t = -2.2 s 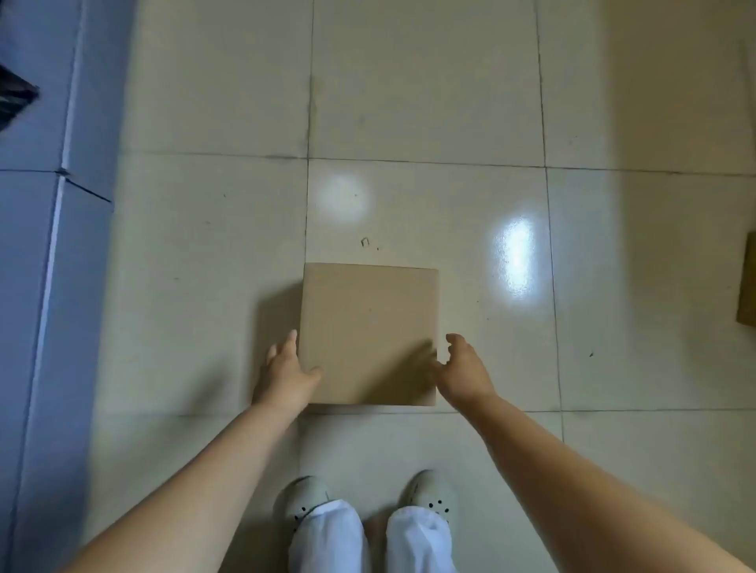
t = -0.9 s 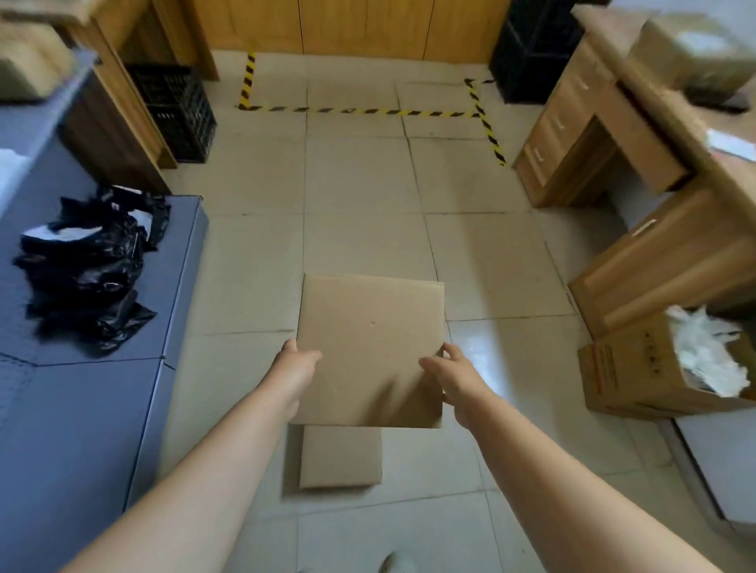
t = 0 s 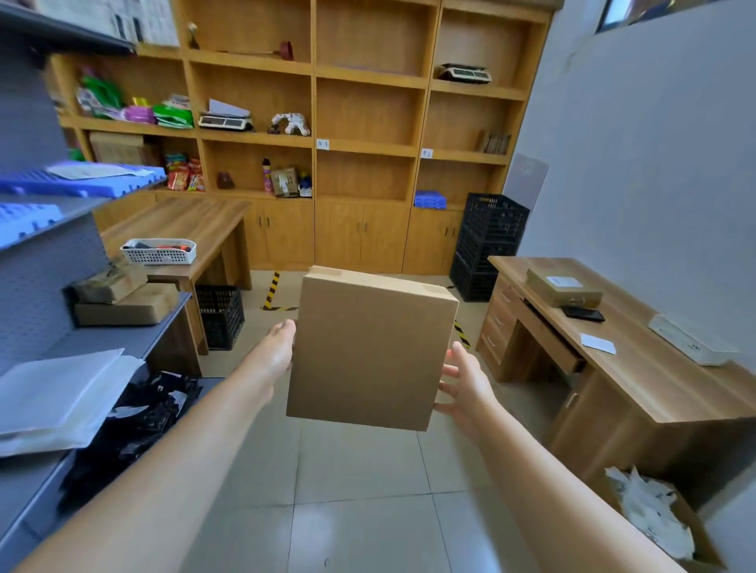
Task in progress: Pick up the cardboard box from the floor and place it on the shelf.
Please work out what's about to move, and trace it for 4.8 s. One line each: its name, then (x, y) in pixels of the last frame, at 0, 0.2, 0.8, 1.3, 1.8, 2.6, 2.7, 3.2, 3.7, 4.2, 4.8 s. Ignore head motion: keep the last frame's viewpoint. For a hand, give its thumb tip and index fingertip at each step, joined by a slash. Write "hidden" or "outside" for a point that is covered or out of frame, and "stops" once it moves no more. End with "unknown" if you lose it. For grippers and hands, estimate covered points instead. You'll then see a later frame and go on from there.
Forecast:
cardboard box labeled 枣庄: (371, 350) (384, 340) (412, 343) (404, 336) (399, 298) (372, 272) (371, 279) (370, 310) (382, 317) (495, 285) (476, 266)
left hand: (285, 318)/(287, 324) (287, 298)/(316, 322) (291, 282)/(329, 299) (333, 326)/(327, 306) (311, 343)/(320, 287) (371, 341)/(331, 327) (362, 344)/(318, 327) (317, 362)/(283, 317) (331, 351)/(317, 330) (456, 315)/(424, 288) (445, 289)/(419, 271)
right hand: (453, 343)/(441, 353) (477, 338)/(452, 350) (519, 327)/(477, 345) (485, 343)/(472, 352) (461, 363)/(454, 347) (382, 354)/(415, 346) (377, 356)/(430, 343) (440, 337)/(478, 312) (444, 363)/(463, 331) (547, 325)/(557, 303) (517, 295)/(522, 278)

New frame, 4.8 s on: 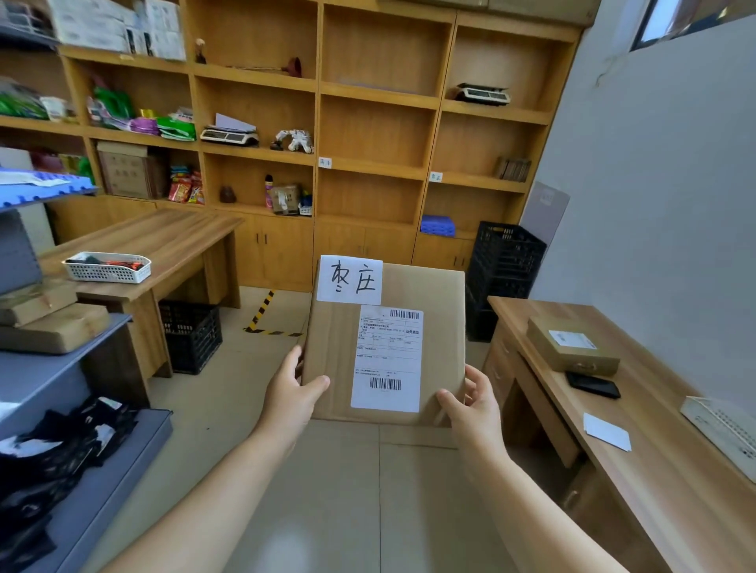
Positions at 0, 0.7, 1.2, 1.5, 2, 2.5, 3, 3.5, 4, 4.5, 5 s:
cardboard box labeled 枣庄: (385, 341) (355, 253) (376, 224) (376, 217) (366, 198) (367, 192) (376, 180) (368, 177) (359, 174) (386, 179) (428, 183)
left hand: (324, 376)/(299, 342) (326, 275)/(307, 250) (356, 239)/(342, 218) (361, 232)/(350, 215) (353, 210)/(348, 196) (355, 202)/(353, 191) (365, 190)/(364, 180) (358, 186)/(357, 177) (349, 182)/(349, 175) (375, 186)/(377, 178) (416, 190)/(418, 180)
right hand: (441, 393)/(456, 365) (387, 280)/(403, 263) (398, 245)/(410, 232) (397, 233)/(405, 221) (384, 213)/(389, 203) (382, 204)/(386, 197) (390, 192)/(392, 186) (381, 187)/(382, 181) (372, 183)/(373, 178) (397, 187)/(399, 183) (438, 191)/(441, 185)

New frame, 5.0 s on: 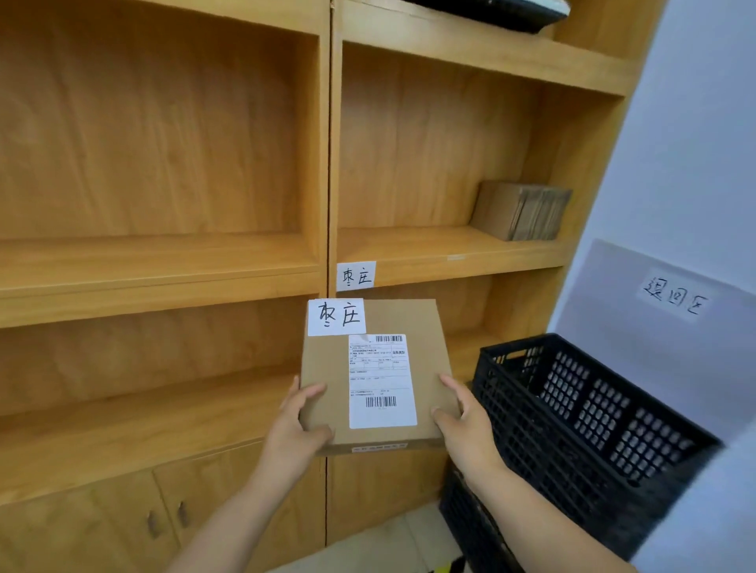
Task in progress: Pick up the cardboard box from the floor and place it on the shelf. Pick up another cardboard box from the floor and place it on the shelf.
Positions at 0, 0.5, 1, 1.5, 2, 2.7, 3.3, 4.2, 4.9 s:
cardboard box labeled 枣庄: (376, 375) (442, 303) (424, 228) (404, 212) (394, 218) (395, 222) (408, 219) hidden hidden
left hand: (330, 430)/(331, 385) (410, 353)/(402, 308) (406, 272)/(391, 231) (385, 238)/(377, 211) (379, 223)/(370, 210) (371, 224)/(363, 209) (375, 252)/(370, 235) outside unknown
right hand: (436, 410)/(438, 373) (486, 341)/(490, 314) (457, 257)/(464, 235) (434, 228)/(434, 214) (423, 217)/(419, 213) (413, 215)/(407, 214) (393, 232)/(390, 209) outside unknown

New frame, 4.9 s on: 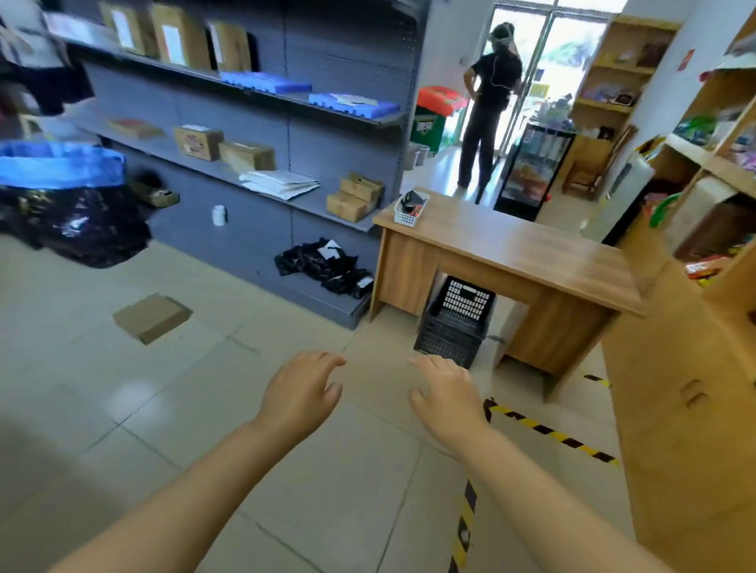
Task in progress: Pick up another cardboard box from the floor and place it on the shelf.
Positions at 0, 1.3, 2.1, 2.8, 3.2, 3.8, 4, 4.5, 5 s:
left hand: (341, 375)/(346, 352) (27, 233)/(20, 224) (28, 177)/(23, 173) (10, 170)/(11, 169) (43, 186)/(44, 186) (81, 243)/(80, 244) (90, 268)/(89, 268) (118, 308)/(108, 306) (126, 305)/(109, 313)
right hand: (417, 386)/(410, 363) (136, 220)/(127, 209) (106, 173)/(101, 170) (68, 165)/(72, 168) (92, 182)/(96, 184) (120, 232)/(124, 235) (130, 255)/(134, 258) (146, 293)/(149, 290) (145, 299)/(154, 293)

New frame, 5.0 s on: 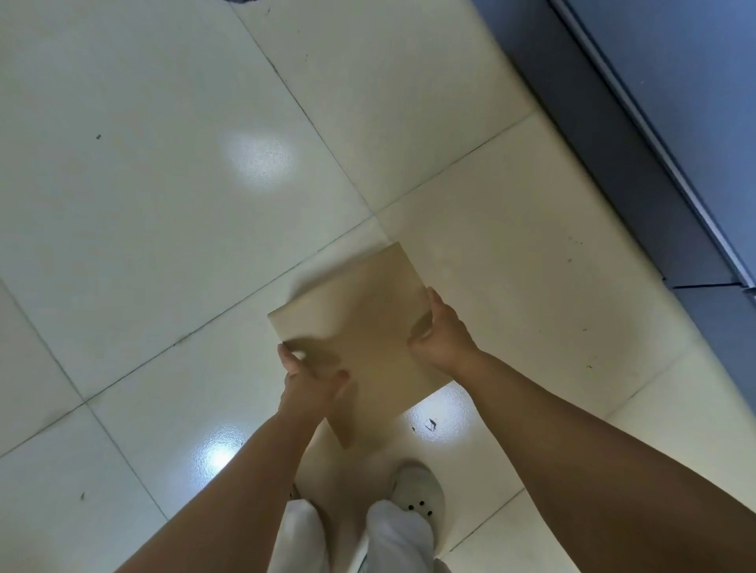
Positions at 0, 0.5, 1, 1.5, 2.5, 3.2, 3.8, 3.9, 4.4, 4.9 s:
cardboard box labeled 菏泽: (365, 341) (396, 295) hidden hidden hidden hidden hidden hidden hidden hidden
left hand: (352, 371)/(291, 340) (367, 320)/(233, 253) unknown
right hand: (409, 339)/(429, 286) (527, 293)/(544, 223) unknown

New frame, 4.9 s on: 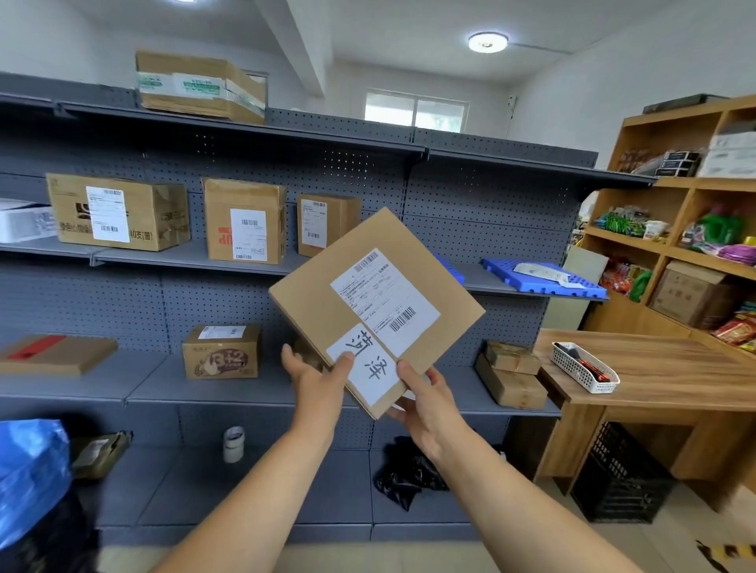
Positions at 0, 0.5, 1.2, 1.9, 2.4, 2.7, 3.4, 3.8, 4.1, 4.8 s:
cardboard box labeled 菏泽: (377, 311) (384, 312) (452, 356) outside outside outside outside hidden hidden hidden
left hand: (352, 354)/(288, 340) (346, 363)/(304, 328) (392, 387)/(383, 350) (697, 496)/(681, 415) outside outside outside outside unknown
right hand: (395, 366)/(405, 360) (426, 353)/(482, 350) (489, 417)/(522, 389) outside outside unknown

